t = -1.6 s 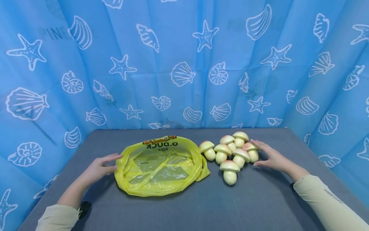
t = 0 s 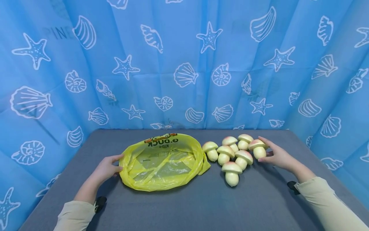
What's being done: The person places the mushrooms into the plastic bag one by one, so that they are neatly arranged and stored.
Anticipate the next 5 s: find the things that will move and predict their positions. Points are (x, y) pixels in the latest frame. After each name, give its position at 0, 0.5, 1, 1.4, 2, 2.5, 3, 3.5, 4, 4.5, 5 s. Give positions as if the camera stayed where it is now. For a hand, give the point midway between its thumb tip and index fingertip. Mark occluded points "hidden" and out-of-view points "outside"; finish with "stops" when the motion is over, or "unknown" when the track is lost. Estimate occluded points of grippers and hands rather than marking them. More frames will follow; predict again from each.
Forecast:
cream toy mushroom with pink-tinged cap: (258, 149) (260, 147) (258, 144) (256, 141) (248, 142) (243, 143) (237, 144) (229, 142) (220, 140) (210, 141) (199, 141)
right hand: (261, 148) (263, 146) (262, 143) (260, 140) (252, 139) (246, 137) (239, 138) (231, 137) (223, 134) (213, 135) (201, 136)

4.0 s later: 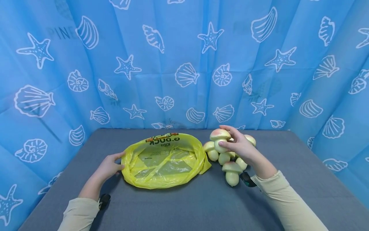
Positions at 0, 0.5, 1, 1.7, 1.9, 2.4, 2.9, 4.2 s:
cream toy mushroom with pink-tinged cap: (221, 140) (211, 140) (200, 140) (184, 138) (181, 139) (170, 142) (160, 145) (150, 149)
right hand: (223, 134) (213, 135) (202, 136) (188, 134) (184, 135) (173, 139) (164, 142) (156, 148)

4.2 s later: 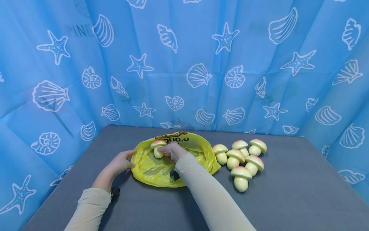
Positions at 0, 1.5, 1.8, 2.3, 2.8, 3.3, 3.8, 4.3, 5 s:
right hand: (165, 148) (169, 145) (175, 141) (184, 138) (202, 136) (219, 132) (232, 131) (241, 131) (258, 133)

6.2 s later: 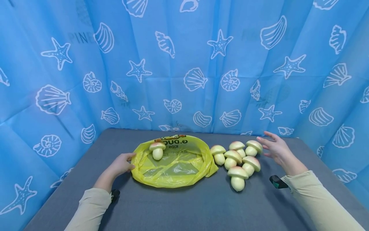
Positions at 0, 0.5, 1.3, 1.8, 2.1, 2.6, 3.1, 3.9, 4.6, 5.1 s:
cream toy mushroom with pink-tinged cap: (253, 148) (253, 148) (252, 148) (254, 148) (255, 148) (261, 147) (264, 146) (256, 143) (242, 141) (235, 139)
right hand: (265, 134) (264, 139) (260, 143) (262, 144) (263, 144) (270, 143) (272, 142) (264, 139) (250, 136) (242, 134)

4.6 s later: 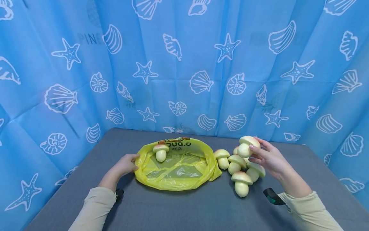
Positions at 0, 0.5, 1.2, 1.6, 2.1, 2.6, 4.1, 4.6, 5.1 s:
cream toy mushroom with pink-tinged cap: (248, 146) (240, 143) (224, 141) (219, 141) (211, 141) (202, 143) (180, 148) (178, 149) (177, 151)
right hand: (255, 141) (248, 138) (232, 135) (226, 135) (217, 135) (206, 139) (184, 149) (182, 150) (181, 151)

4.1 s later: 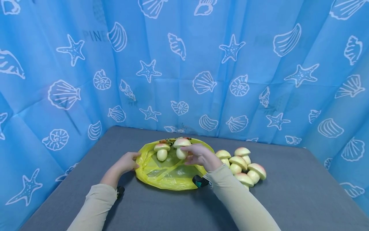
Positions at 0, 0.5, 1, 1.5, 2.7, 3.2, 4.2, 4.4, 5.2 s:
cream toy mushroom with pink-tinged cap: (255, 173) (255, 173) (255, 173) (255, 173) (260, 176) (265, 180) hidden hidden (265, 182)
right hand: (185, 149) (183, 150) (182, 151) (185, 151) (185, 152) (185, 152) (215, 141) (223, 140) (245, 145)

